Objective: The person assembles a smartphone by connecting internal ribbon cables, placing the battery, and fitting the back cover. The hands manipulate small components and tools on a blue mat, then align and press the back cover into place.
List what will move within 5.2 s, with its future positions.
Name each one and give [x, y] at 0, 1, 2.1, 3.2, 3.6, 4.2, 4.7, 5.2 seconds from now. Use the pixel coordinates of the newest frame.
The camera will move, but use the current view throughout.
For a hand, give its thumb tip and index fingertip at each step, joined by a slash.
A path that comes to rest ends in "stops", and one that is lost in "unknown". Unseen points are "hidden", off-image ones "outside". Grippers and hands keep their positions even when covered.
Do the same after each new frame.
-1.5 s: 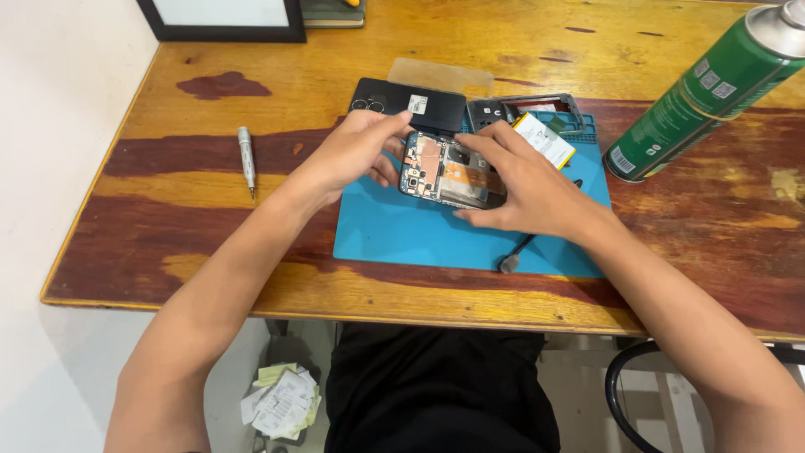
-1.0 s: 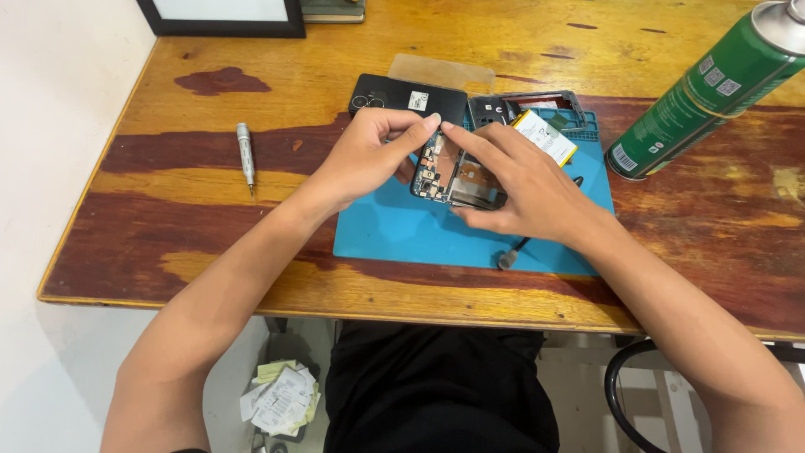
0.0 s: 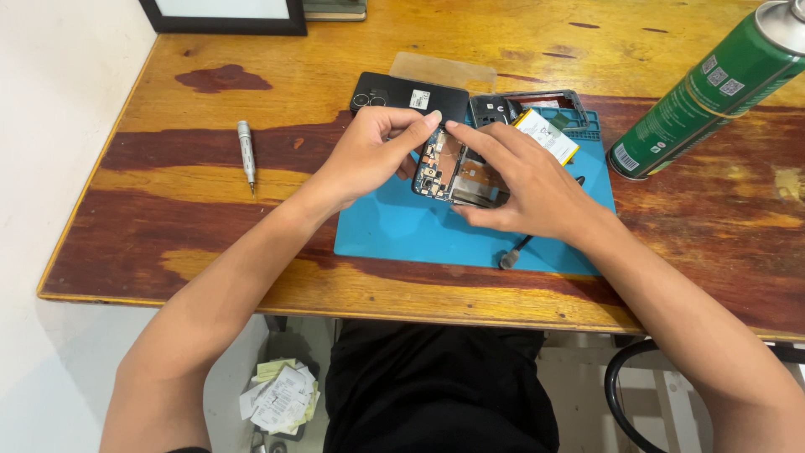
left hand: [435, 118]/[443, 145] [433, 122]/[441, 141] [431, 132]/[438, 136] [427, 138]/[435, 135] [436, 147]/[442, 133] stops
right hand: [461, 213]/[452, 125] [459, 212]/[448, 132] [462, 211]/[445, 138] [462, 211]/[443, 137] [464, 206]/[450, 134] [468, 212]/[450, 142] [465, 207]/[455, 139] [466, 206]/[455, 136]

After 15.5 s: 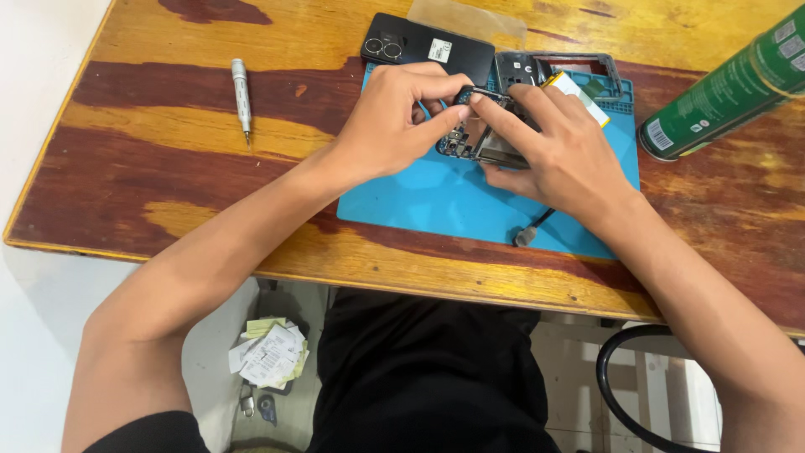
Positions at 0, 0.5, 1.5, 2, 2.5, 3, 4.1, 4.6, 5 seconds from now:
left hand: [461, 112]/[477, 86] [464, 111]/[479, 92] [468, 112]/[482, 82] [468, 113]/[480, 83] [464, 98]/[473, 96] [461, 97]/[475, 92] [461, 99]/[468, 99] stops

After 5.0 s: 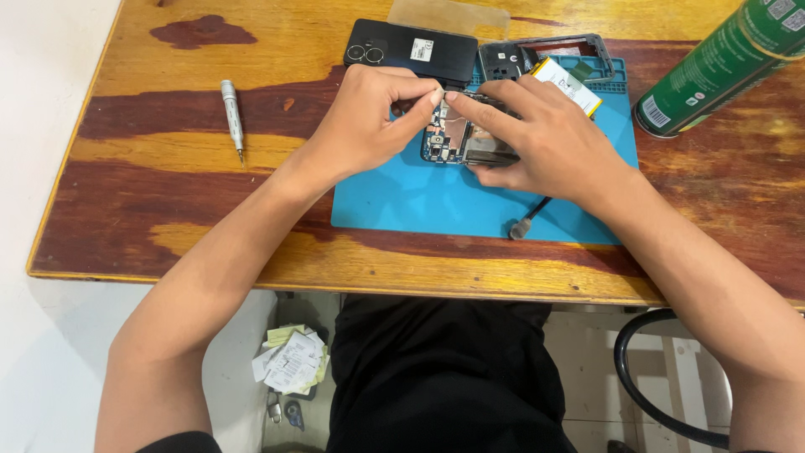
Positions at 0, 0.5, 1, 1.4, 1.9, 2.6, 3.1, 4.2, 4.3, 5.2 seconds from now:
left hand: [438, 96]/[442, 98] [437, 94]/[443, 97] [435, 92]/[443, 90] [439, 82]/[439, 100] [448, 106]/[455, 91] [445, 111]/[451, 100] [488, 238]/[414, 179] [490, 154]/[505, 145] [455, 56]/[464, 36] [488, 125]/[491, 98]
right hand: [483, 169]/[451, 97] [479, 168]/[452, 95] [478, 169]/[451, 94] [477, 169]/[466, 81] [480, 168]/[471, 79] [483, 173]/[473, 83] [484, 179]/[467, 86] [477, 174]/[463, 80] [471, 175]/[468, 74] [514, 101]/[514, 83]

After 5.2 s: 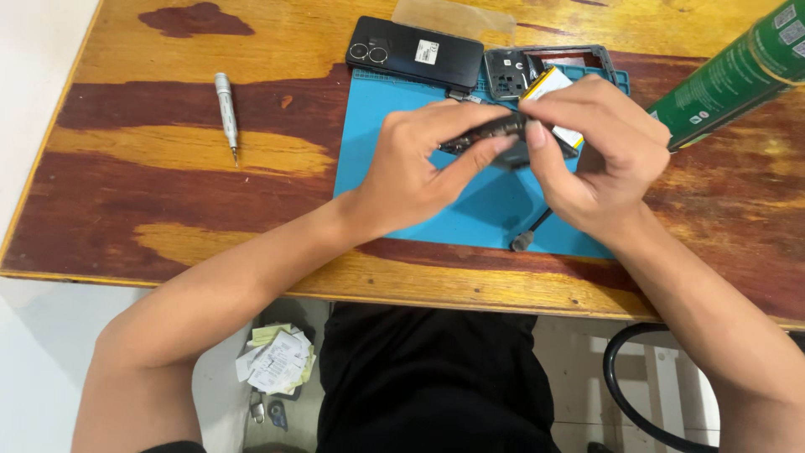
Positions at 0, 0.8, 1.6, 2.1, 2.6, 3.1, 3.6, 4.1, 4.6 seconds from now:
right hand: [532, 118]/[534, 101] [522, 127]/[523, 107] [521, 123]/[517, 108] [516, 118]/[512, 100] [515, 119]/[512, 102] [511, 119]/[512, 106] [509, 118]/[511, 100] stops

